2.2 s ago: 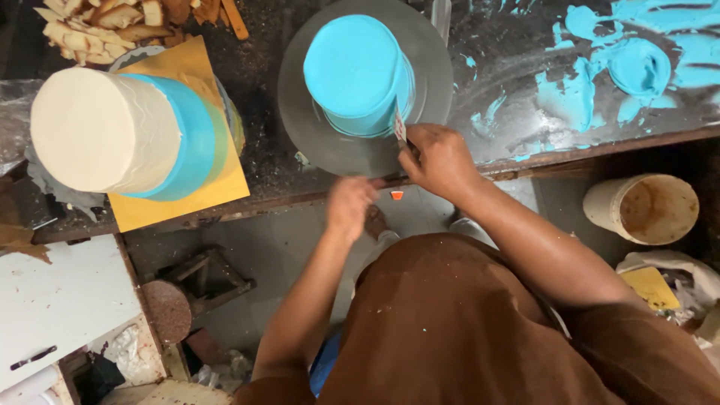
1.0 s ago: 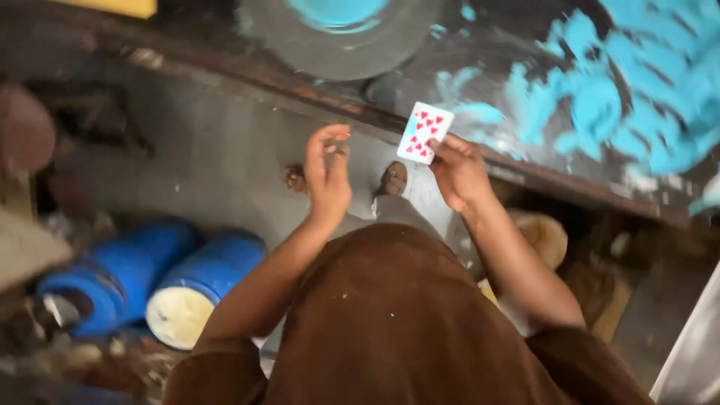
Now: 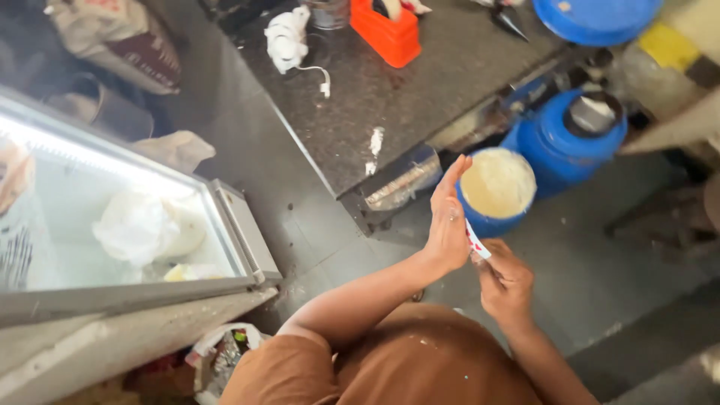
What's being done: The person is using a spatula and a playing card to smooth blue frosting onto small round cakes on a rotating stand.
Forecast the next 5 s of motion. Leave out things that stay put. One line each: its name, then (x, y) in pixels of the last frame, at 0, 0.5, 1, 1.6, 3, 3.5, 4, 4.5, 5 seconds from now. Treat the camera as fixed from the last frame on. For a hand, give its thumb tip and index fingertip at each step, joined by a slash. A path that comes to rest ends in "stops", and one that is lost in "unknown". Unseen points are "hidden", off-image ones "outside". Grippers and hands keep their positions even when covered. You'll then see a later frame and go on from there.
ten of hearts playing card: (475, 241) (433, 204) (481, 119) (441, 108) outside outside outside outside outside
left hand: (455, 205)/(459, 163) (368, 187)/(369, 172) (317, 158)/(352, 163) (355, 162)/(374, 168) outside outside outside outside outside
right hand: (479, 258)/(473, 248) (440, 216)/(436, 201) (490, 127)/(490, 109) (444, 118)/(440, 104) outside outside outside outside outside

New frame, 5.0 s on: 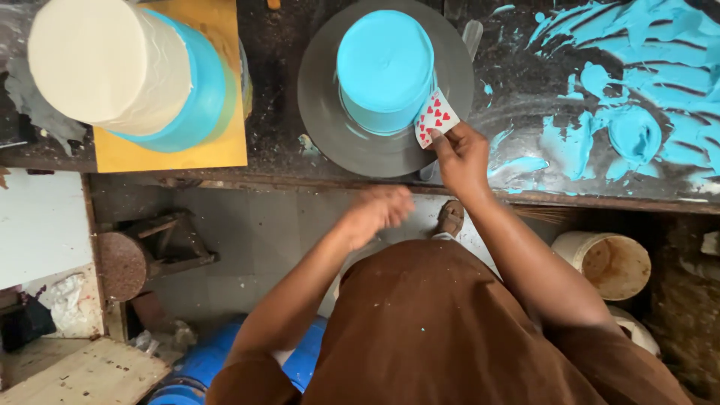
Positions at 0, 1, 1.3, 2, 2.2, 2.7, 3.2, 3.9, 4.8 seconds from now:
ten of hearts playing card: (435, 118) (428, 122) stops
left hand: (385, 183)/(394, 184) (356, 164)/(358, 168) (339, 152)/(341, 156) (364, 169)/(367, 168) (362, 167)/(366, 171) (378, 176)/(382, 176) (344, 156)/(344, 155) (348, 160)/(348, 160) (381, 182)/(381, 185)
right hand: (434, 132)/(429, 123) (423, 139)/(419, 132) (425, 139)/(423, 134) (422, 141)/(424, 140) (422, 141)/(425, 142) (418, 138)/(424, 139) (419, 139)/(424, 137) (423, 142)/(427, 133) (424, 142)/(428, 132)

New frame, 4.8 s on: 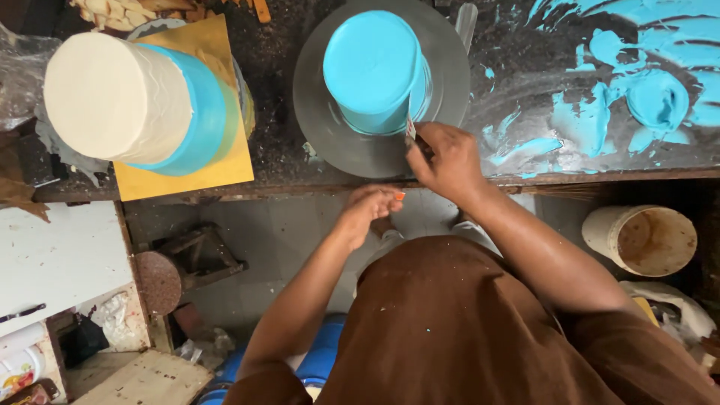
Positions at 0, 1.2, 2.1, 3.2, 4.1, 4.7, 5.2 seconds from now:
ten of hearts playing card: (411, 126) (410, 128) (413, 130) (416, 127) (419, 127) (438, 142) (542, 129)
round gray cake turntable: (381, 89) (384, 93) (384, 92) (382, 91) (381, 91) (396, 91) (354, 115)
small blue frosted cake: (375, 71) (373, 74) (374, 73) (372, 77) (370, 76) (390, 75) (343, 117)
left hand: (381, 186)/(382, 188) (360, 173)/(363, 174) (368, 177)/(373, 180) (354, 169)/(360, 167) (378, 184)/(381, 184) (387, 206)/(392, 193) (439, 166)/(426, 144)
right hand: (411, 144)/(415, 133) (412, 147)/(420, 142) (415, 148)/(420, 139) (416, 142)/(422, 140) (420, 143)/(421, 138) (446, 154)/(448, 150) (548, 139)/(536, 136)

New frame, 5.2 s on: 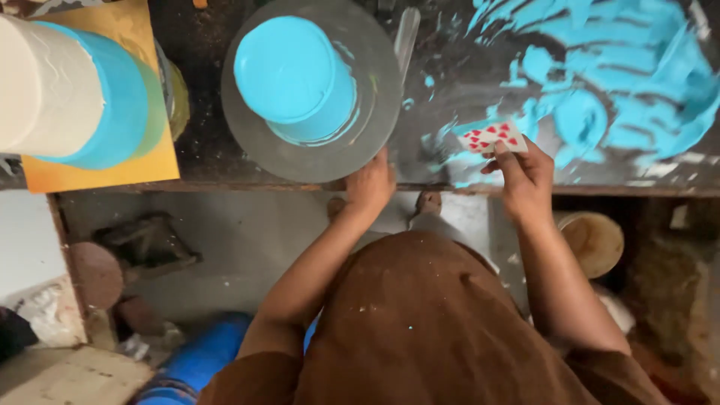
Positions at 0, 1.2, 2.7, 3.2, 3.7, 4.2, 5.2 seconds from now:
ten of hearts playing card: (491, 137) (475, 127) (377, 243) (272, 270) outside outside (283, 246)
left hand: (394, 165)/(382, 142) (379, 173)/(359, 141) outside (249, 349)/(225, 332) outside outside (247, 320)/(218, 318)
right hand: (495, 148)/(485, 143) (480, 137)/(479, 134) (378, 251)/(378, 246) (280, 276)/(272, 266) outside outside (290, 245)/(276, 238)

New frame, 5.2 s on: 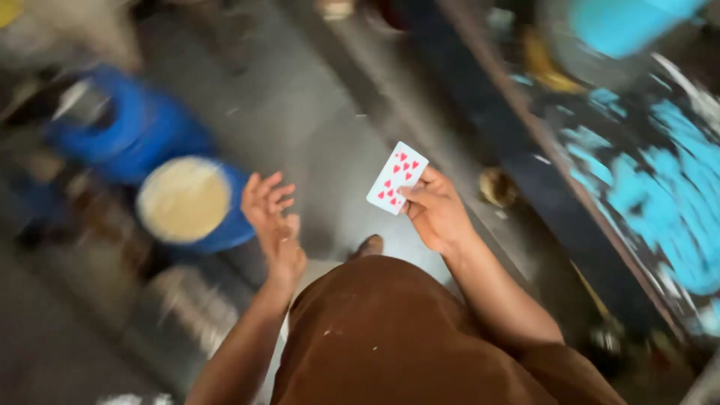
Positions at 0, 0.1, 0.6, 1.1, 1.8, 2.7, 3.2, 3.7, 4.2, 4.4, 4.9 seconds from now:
ten of hearts playing card: (397, 178) (513, 182) outside outside outside outside outside outside outside outside outside
round gray cake turntable: (608, 34) (608, 34) (608, 34) (585, 68) (567, 62) (561, 62) (565, 62) (562, 64) (564, 64) stops
small blue frosted cake: (624, 20) (624, 20) (624, 20) (623, 59) (599, 45) (598, 43) (600, 41) (596, 46) (597, 46) (600, 50) (600, 40)
left hand: (294, 217)/(253, 179) (354, 190)/(321, 147) (626, 65)/(631, 33) outside (616, 12)/outside (589, 40)/(581, 42) (602, 116)/(593, 123) (608, 81)/(591, 80) (591, 29)/(581, 23) (584, 121)/(580, 133) (622, 40)/(601, 37)
right hand: (407, 185)/(399, 162) (513, 195)/(519, 176) outside outside outside outside outside outside outside outside outside

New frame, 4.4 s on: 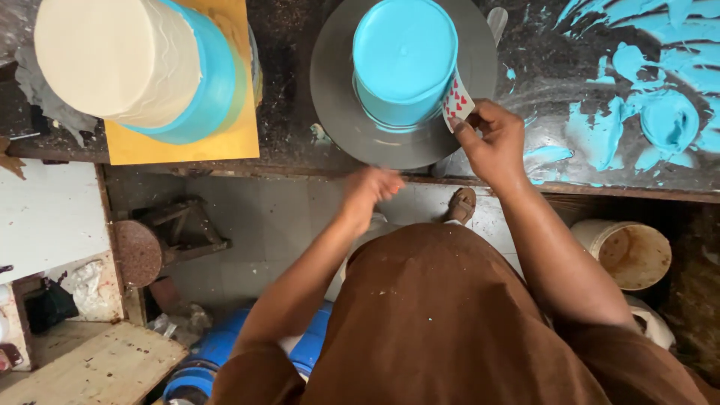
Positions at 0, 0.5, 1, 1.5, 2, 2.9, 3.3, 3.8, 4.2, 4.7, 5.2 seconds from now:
ten of hearts playing card: (457, 102) (496, 110) (484, 86) (459, 91) (460, 93) (460, 97) (453, 101) (459, 101) (470, 105) (468, 92) (461, 100)
left hand: (381, 176)/(393, 179) (335, 132)/(334, 127) (306, 100)/(300, 94) (335, 128)/(331, 127) (327, 136)/(322, 130) (347, 149)/(348, 151) (352, 158)/(356, 161) (394, 188)/(402, 180) (313, 86)/(300, 83) (327, 141)/(335, 138) (331, 136)/(337, 137)
right hand: (455, 121)/(454, 117) (496, 126)/(494, 115) (483, 100)/(479, 93) (457, 112)/(455, 107) (458, 116)/(458, 109) (456, 119)/(454, 112) (451, 123)/(450, 116) (455, 123)/(454, 118) (473, 121)/(468, 113) (466, 111)/(463, 110) (458, 119)/(453, 114)

